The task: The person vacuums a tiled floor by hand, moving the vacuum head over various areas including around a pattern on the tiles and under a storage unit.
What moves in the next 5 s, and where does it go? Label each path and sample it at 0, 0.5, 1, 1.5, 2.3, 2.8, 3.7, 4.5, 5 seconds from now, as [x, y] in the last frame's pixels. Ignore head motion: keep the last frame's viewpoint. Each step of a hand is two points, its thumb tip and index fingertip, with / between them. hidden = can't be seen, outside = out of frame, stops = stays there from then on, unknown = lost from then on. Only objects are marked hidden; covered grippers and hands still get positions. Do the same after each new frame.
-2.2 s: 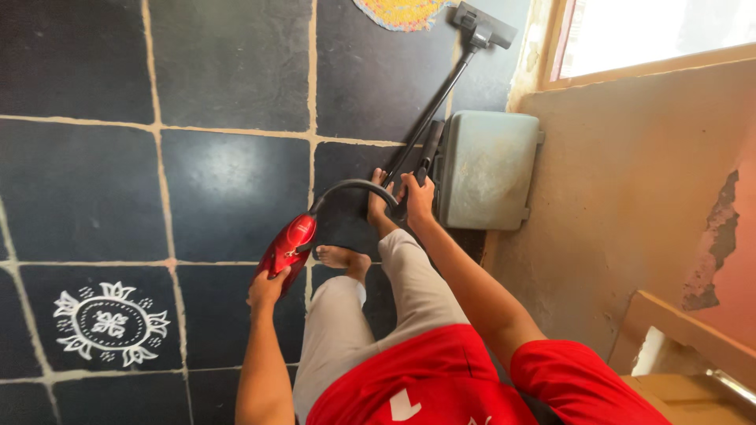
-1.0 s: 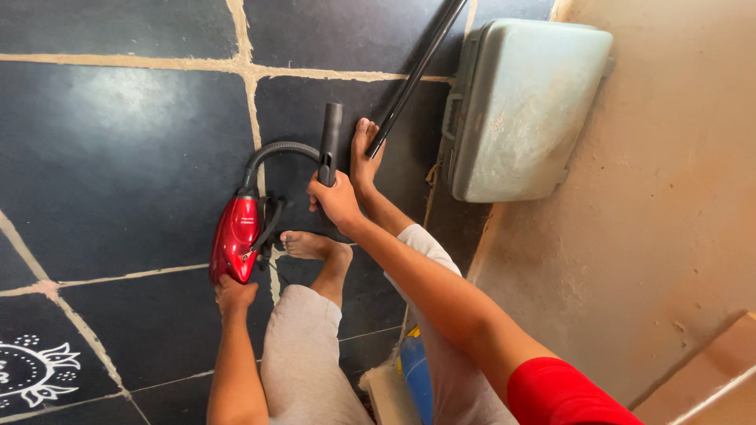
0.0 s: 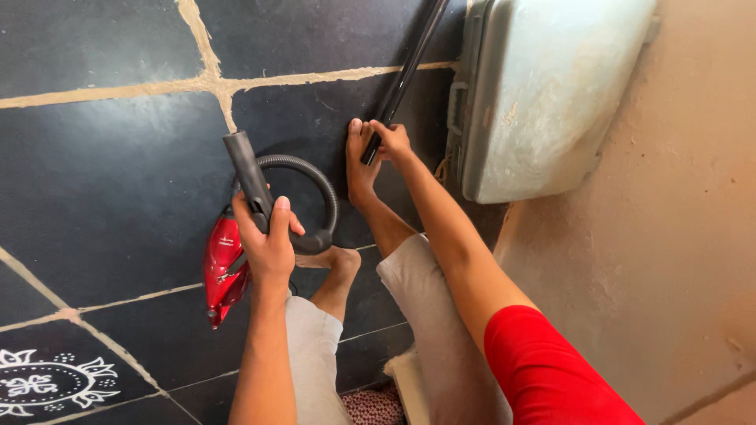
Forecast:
red vacuum cleaner with hose: [227, 264] [208, 270] [197, 281] [205, 274] [212, 272] [211, 276] [206, 295] [190, 285] [213, 270]
black vacuum wand with floor head: [406, 73] [400, 42] [415, 37] [418, 46] [440, 55] [447, 58] [449, 62] [446, 81] [456, 114]
left hand: [280, 200]/[271, 189] [324, 199]/[308, 182] [359, 196]/[340, 177] [369, 198]/[351, 181] [401, 186]/[386, 184] [406, 193]/[387, 184] [407, 204]/[383, 188] [240, 274]/[207, 256] [183, 294]/[172, 278]
right hand: [376, 121]/[386, 127] [373, 55]/[373, 61] [386, 51]/[389, 62] [391, 62]/[390, 72] [407, 88]/[407, 93] [411, 88]/[413, 95] [416, 83]/[420, 91] [399, 155]/[453, 112] [410, 174]/[463, 124]

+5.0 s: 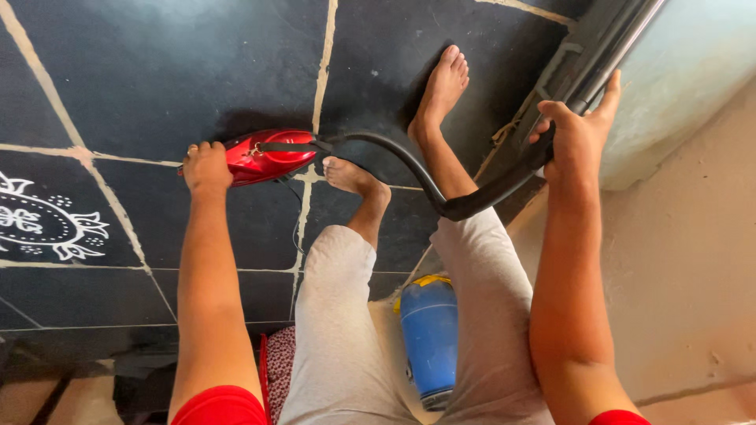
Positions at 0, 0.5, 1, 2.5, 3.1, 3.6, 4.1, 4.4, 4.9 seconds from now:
red vacuum cleaner with hose: [260, 157] [243, 226] outside outside outside outside outside hidden hidden
black vacuum wand with floor head: [608, 61] [650, 64] outside outside outside hidden hidden hidden hidden
left hand: [225, 170]/[218, 151] [240, 280]/[225, 267] outside outside outside outside outside unknown
right hand: [548, 107]/[620, 72] [586, 116]/[668, 68] [695, 145]/[713, 124] outside outside outside outside unknown

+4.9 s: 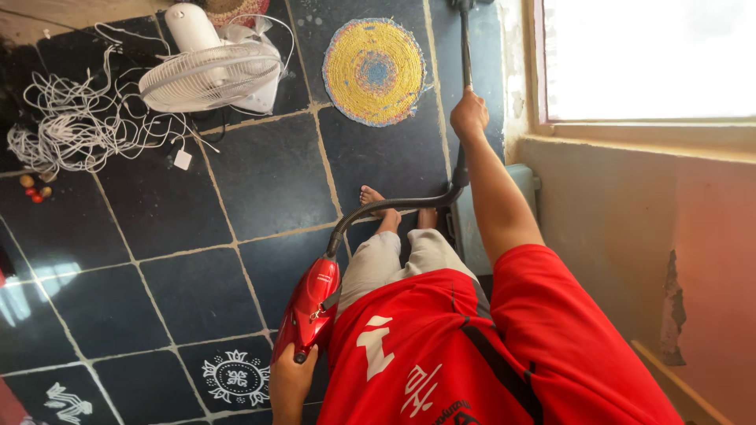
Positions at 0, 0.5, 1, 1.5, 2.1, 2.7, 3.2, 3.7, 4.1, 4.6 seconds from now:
red vacuum cleaner with hose: [307, 309] [355, 310] [394, 269] [402, 271] [366, 321] [347, 329] [355, 345] [371, 362] [375, 389] [374, 423]
black vacuum wand with floor head: [467, 61] [509, 97] [575, 90] [578, 71] [441, 126] [388, 86] [383, 92] [421, 167] [382, 213] [320, 232]
left hand: [315, 346]/[301, 359] [366, 351]/[351, 356] [395, 311]/[382, 314] [408, 314]/[396, 320] [377, 359]/[364, 364] [366, 363]/[355, 376] [371, 378]/[361, 391] [386, 403]/[375, 407] [394, 417]/[385, 422] outside
right hand: [466, 105]/[469, 91] [528, 146]/[524, 126] [595, 151]/[593, 126] [604, 145]/[604, 116] [489, 171]/[477, 150] [420, 129]/[414, 121] [419, 129]/[412, 121] [478, 190]/[459, 177] [443, 229]/[425, 218] [363, 230]/[349, 224]

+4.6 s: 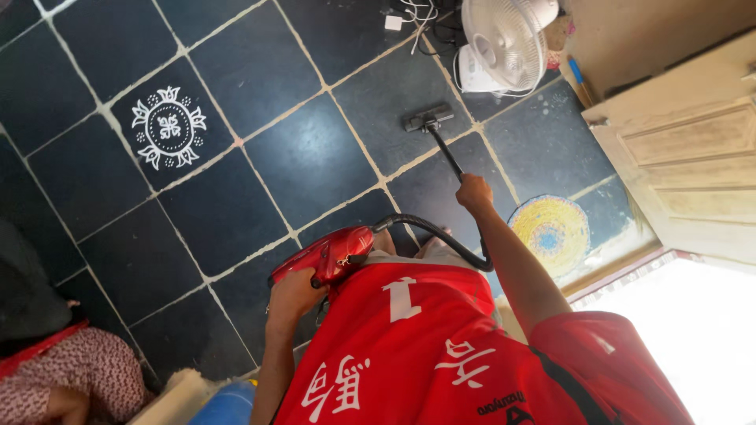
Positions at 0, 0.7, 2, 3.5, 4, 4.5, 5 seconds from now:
red vacuum cleaner with hose: [326, 257] [391, 264] [410, 289] [340, 312] [320, 292] [298, 213] [265, 121]
black vacuum wand with floor head: [448, 155] [450, 98] [430, 120] [303, 143] [326, 148] [336, 59] outside
left hand: [327, 288]/[313, 285] [412, 286]/[394, 291] [442, 308]/[427, 313] [364, 325]/[357, 337] [339, 310]/[326, 313] [315, 226]/[302, 230] [288, 133]/[278, 148]
right hand: [465, 190]/[461, 177] [478, 126]/[471, 120] [479, 146]/[459, 129] [339, 158]/[332, 153] [370, 147]/[353, 141] [382, 81]/[370, 71] [357, 15]/[351, 8]

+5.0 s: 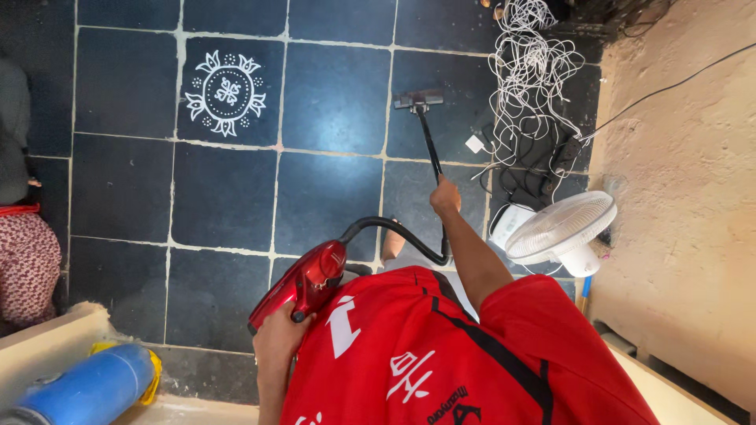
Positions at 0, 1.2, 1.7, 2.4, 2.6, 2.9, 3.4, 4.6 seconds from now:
red vacuum cleaner with hose: [302, 283] [301, 277] [304, 281] [294, 294] [284, 299] [270, 298] [215, 287] [150, 264]
black vacuum wand with floor head: [430, 146] [443, 165] [450, 138] [435, 123] [421, 143] [384, 144] [335, 100] [268, 99]
left hand: [313, 316]/[298, 313] [309, 312]/[290, 312] [312, 314]/[293, 319] [303, 325]/[285, 336] [293, 331]/[278, 335] [277, 329]/[262, 331] [218, 314]/[209, 323] [154, 286]/[145, 303]
right hand: [441, 191]/[441, 177] [459, 212]/[461, 195] [461, 179]/[460, 168] [440, 163]/[444, 148] [435, 185]/[434, 167] [406, 182]/[403, 163] [354, 135]/[355, 119] [276, 118]/[281, 120]

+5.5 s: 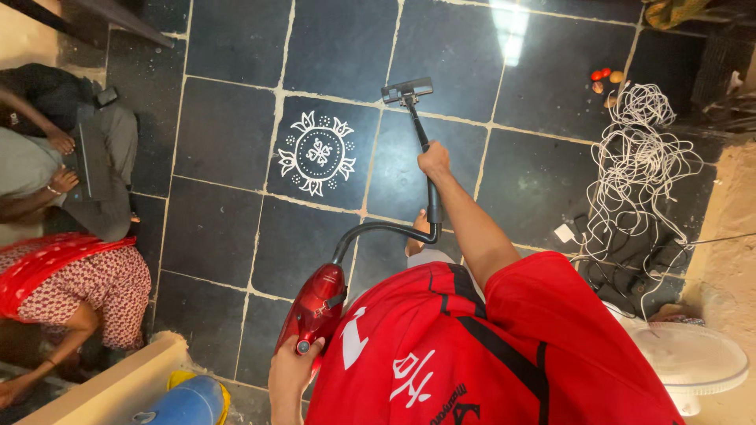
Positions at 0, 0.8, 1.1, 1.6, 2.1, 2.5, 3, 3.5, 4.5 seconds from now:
red vacuum cleaner with hose: [313, 312] [312, 268] [311, 264] [303, 249] [308, 233] [317, 231] [335, 241] [338, 246] [317, 177]
black vacuum wand with floor head: [419, 128] [428, 130] [418, 110] [412, 54] [433, 19] [476, 85] [497, 111] [514, 64] [505, 49]
left hand: [321, 339]/[306, 354] [322, 294]/[304, 298] [323, 288]/[302, 289] [306, 279]/[295, 297] [308, 263]/[291, 276] [321, 255]/[303, 259] [330, 275]/[320, 260] [341, 285]/[320, 269] [322, 196]/[300, 198]
right hand: [426, 155]/[427, 146] [437, 184]/[437, 159] [420, 158]/[425, 135] [409, 77]/[409, 71] [432, 40]/[434, 35] [483, 130]/[483, 110] [497, 161]/[503, 140] [504, 97]/[510, 86] [477, 91]/[490, 72]

